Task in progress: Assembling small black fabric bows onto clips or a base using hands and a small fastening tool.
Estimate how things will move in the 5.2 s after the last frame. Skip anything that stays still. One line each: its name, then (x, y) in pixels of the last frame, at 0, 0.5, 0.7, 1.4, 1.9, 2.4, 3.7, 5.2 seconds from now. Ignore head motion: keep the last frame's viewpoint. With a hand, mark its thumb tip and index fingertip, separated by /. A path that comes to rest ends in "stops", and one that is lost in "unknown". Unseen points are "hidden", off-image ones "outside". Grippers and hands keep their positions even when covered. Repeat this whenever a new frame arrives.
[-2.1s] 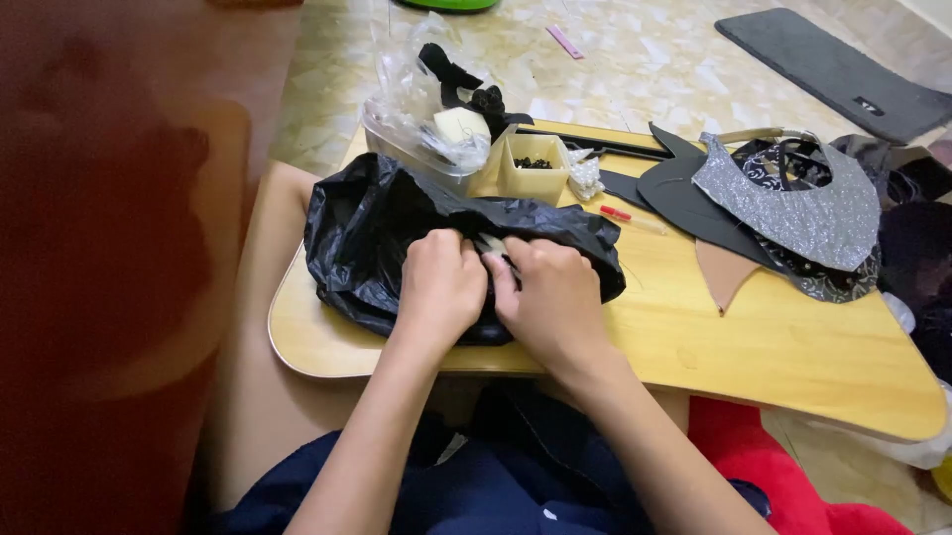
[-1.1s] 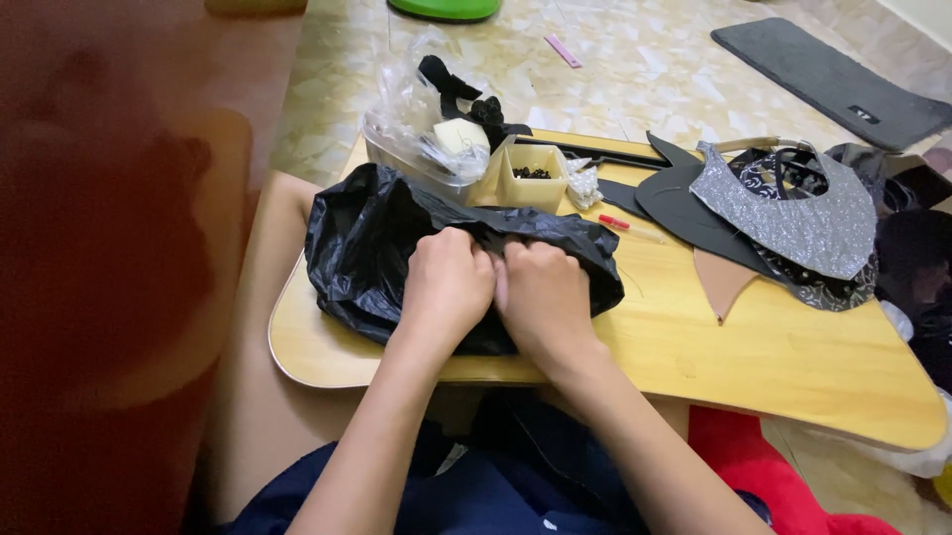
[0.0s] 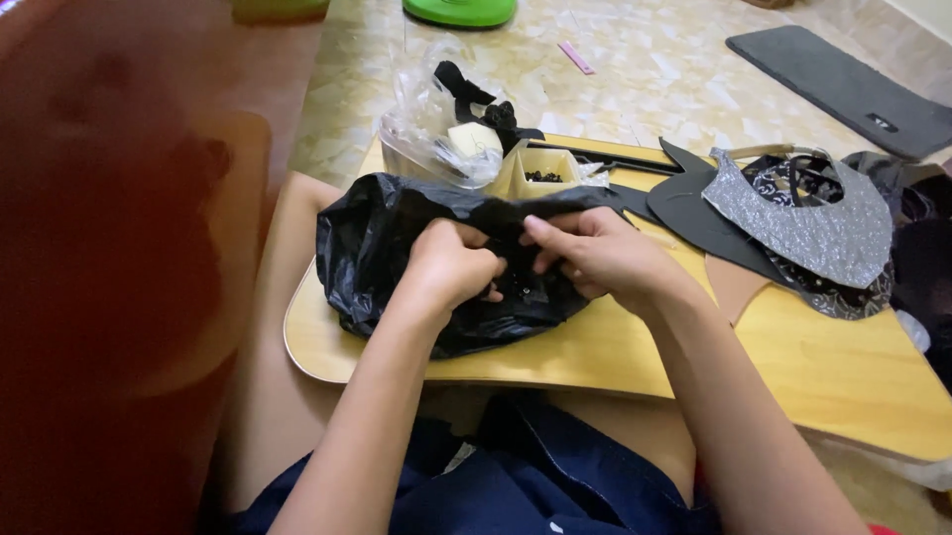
metal thread snips with black handle: (530, 255) (525, 260) (506, 269) (506, 267) hidden hidden hidden (518, 273)
black fabric piece: (501, 245) (485, 257) (473, 260) (478, 268) hidden hidden hidden (486, 262)
left hand: (495, 270)/(486, 252) (465, 263)/(469, 248) (457, 257)/(455, 247) (452, 259)/(458, 258) (463, 265)/(461, 269) (463, 260)/(465, 274) (480, 263)/(483, 259) (466, 254)/(469, 279)
right hand: (523, 217)/(532, 260) (512, 266)/(520, 257) (495, 277)/(501, 264) (497, 272)/(504, 272) (497, 277)/(513, 283) (502, 279)/(514, 275) (498, 268)/(519, 278) (509, 278)/(516, 281)

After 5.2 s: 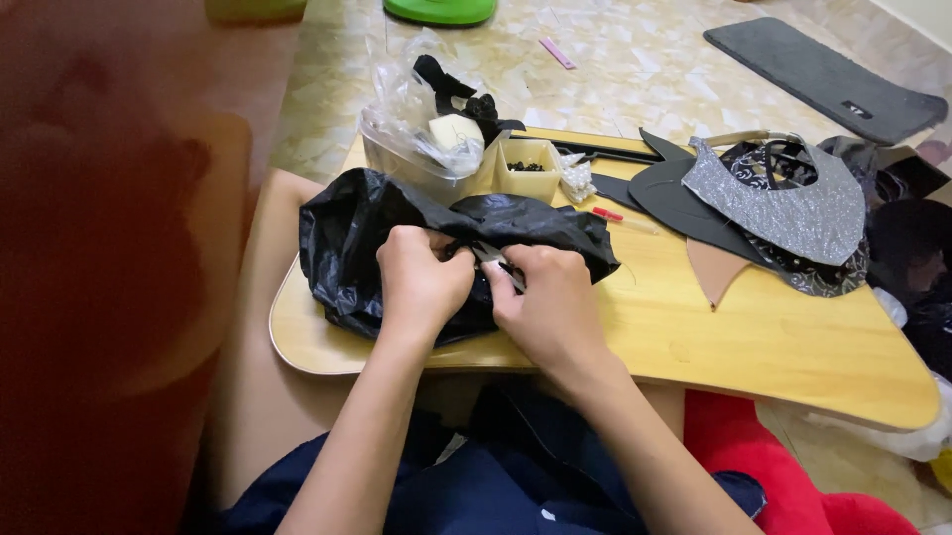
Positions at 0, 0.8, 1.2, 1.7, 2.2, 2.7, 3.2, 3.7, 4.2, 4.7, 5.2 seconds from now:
black fabric piece: (470, 256) (475, 260) (473, 262) (472, 264) (464, 271) (461, 274) (476, 262) (480, 256) (475, 259) (470, 261) (466, 270)
left hand: (451, 249)/(454, 273) (461, 253)/(474, 250) (460, 262)/(458, 257) (450, 259)/(461, 277) (447, 257)/(452, 285) (465, 256)/(463, 278) (449, 247)/(455, 270) (455, 249)/(455, 278) (457, 251)/(457, 276) (440, 253)/(446, 280) (435, 261)/(451, 288)
right hand: (494, 271)/(501, 274) (498, 267)/(504, 267) (489, 270)/(501, 267) (491, 265)/(504, 273) (484, 274)/(484, 258) (481, 271)/(486, 248) (493, 268)/(496, 252) (494, 256)/(496, 280) (486, 262)/(496, 275) (485, 258)/(497, 265) (478, 271)/(478, 261)

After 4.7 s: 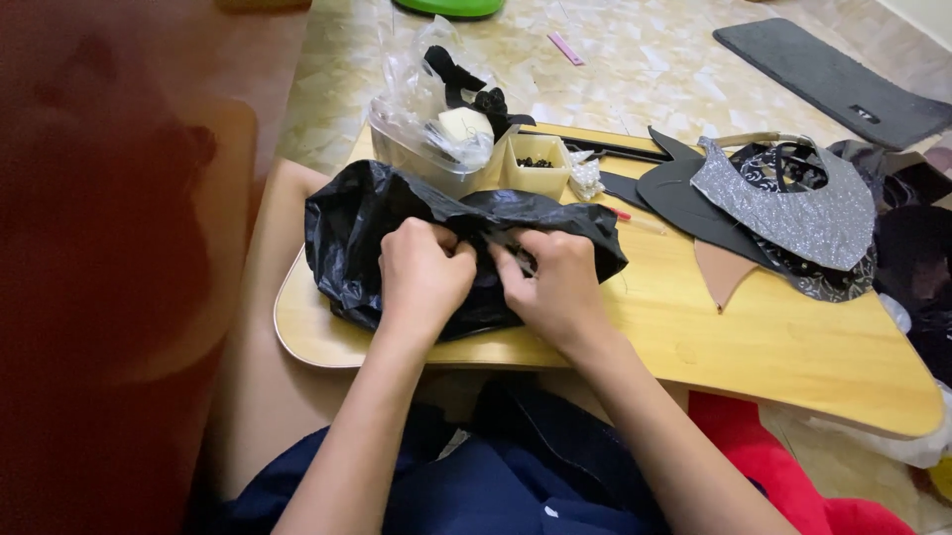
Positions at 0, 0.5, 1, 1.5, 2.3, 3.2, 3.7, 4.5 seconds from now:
metal thread snips with black handle: (515, 253) (505, 263) (499, 258) (503, 258) (496, 255) (493, 257) (522, 261) (580, 264)
black fabric piece: (479, 256) (474, 264) (475, 258) hidden hidden hidden (479, 249) (445, 254)
black plastic bag: (449, 251) (449, 251) (449, 251) (449, 251) (449, 251) (449, 251) (449, 251) (438, 278)
left hand: (449, 247)/(454, 274) (443, 255)/(459, 282) (446, 245)/(462, 273) (444, 238)/(449, 267) (449, 242)/(456, 276) (452, 251)/(451, 281) (449, 235)/(458, 242) (408, 229)/(405, 229)
right hand: (494, 253)/(506, 260) (487, 266)/(487, 255) (485, 265)/(493, 257) (488, 261)/(496, 264) (481, 264)/(491, 246) (481, 265)/(491, 252) (499, 259)/(516, 264) (563, 244)/(546, 240)

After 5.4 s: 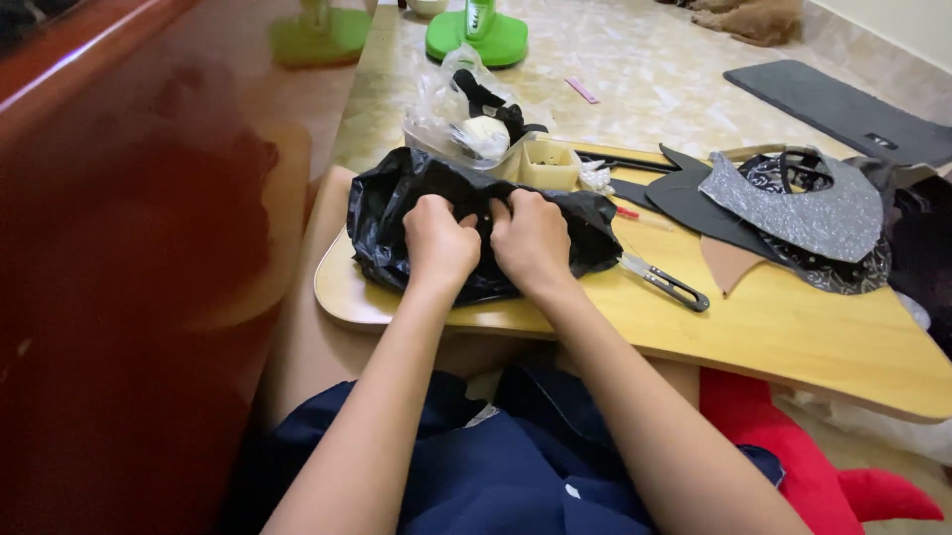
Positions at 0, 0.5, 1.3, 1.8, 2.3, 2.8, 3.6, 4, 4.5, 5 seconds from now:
metal thread snips with black handle: (665, 282) (665, 282) (665, 282) (665, 282) (665, 282) (665, 282) (538, 252) (488, 240) (487, 237) (500, 234)
left hand: (469, 220)/(455, 218) (470, 244)/(469, 201) (458, 212)/(467, 217) (460, 212)/(456, 216) (453, 208)/(455, 204) (442, 210)/(443, 202) (459, 217)/(461, 223) (454, 227)/(453, 228) stops
right hand: (494, 202)/(503, 219) (505, 214)/(505, 202) (488, 204)/(487, 211) (505, 196)/(502, 211) (503, 197)/(497, 207) (477, 214)/(480, 215) (591, 240)/(581, 256) (475, 246)/(479, 251) (480, 239)/(488, 258) (470, 229)/(482, 253)

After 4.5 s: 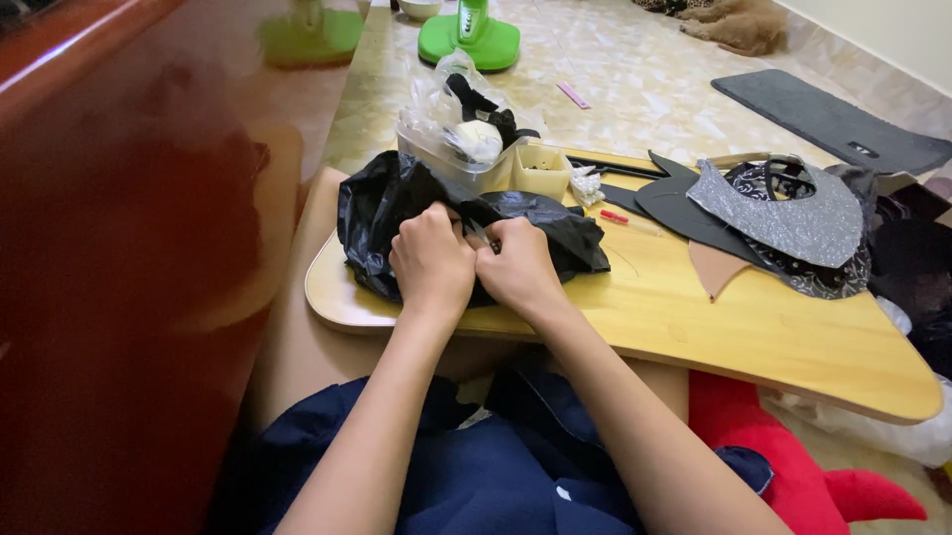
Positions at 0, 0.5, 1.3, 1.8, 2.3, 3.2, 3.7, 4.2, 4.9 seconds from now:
metal thread snips with black handle: (483, 239) (497, 236) (521, 230) (571, 256) (623, 283) stops
plain black fabric bow: hidden hidden hidden hidden (482, 222) (490, 225) (503, 228) (479, 235) (487, 226)
black fabric piece: (466, 223) (467, 216) (477, 215) (477, 216) (453, 204) (450, 194) (438, 184) (444, 211) (431, 199)
left hand: (452, 227)/(450, 236) (457, 230)/(450, 228) (449, 214)/(449, 224) (459, 217)/(457, 216) (470, 218)/(458, 219) (451, 210)/(457, 227) (474, 194)/(464, 214) (468, 222)/(460, 214) (481, 233)/(460, 234)
right hand: (476, 241)/(484, 260) (467, 231)/(478, 255) (512, 242)/(519, 243) (547, 247)/(542, 242) (498, 219)/(499, 210) (515, 225)/(519, 216) (520, 222)/(519, 214) (490, 226)/(484, 242) (512, 210)/(511, 214)

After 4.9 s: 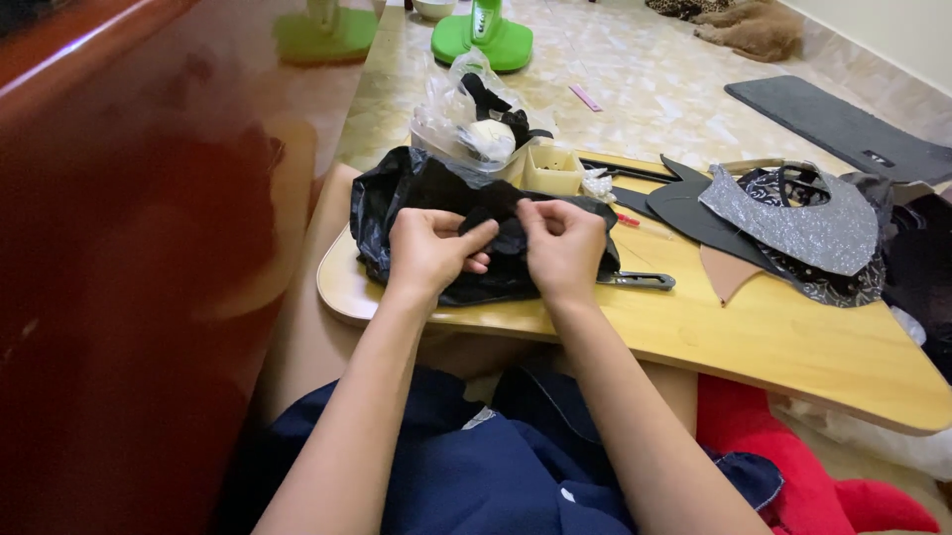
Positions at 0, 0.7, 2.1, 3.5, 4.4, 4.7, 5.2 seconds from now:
plain black fabric bow: (500, 220) (505, 224) (737, 329) stops
black fabric bow with rhinestone: hidden hidden (486, 222) (463, 224) (651, 226) (657, 247) (657, 247)
black fabric piece: (445, 193) (450, 192) (452, 192) (451, 193) (506, 221) (503, 218) (495, 203)
left hand: (493, 228)/(472, 229) (488, 230)/(474, 226) (459, 211)/(459, 210) (453, 204)/(453, 204) (507, 249)/(502, 235) (493, 245)/(485, 227) (490, 233)/(482, 221)
right hand: (525, 206)/(523, 210) (521, 219)/(530, 226) (502, 230)/(509, 215) (512, 205)/(509, 222) (680, 222)/(650, 239) (545, 233)/(537, 237) (503, 226)/(499, 213)

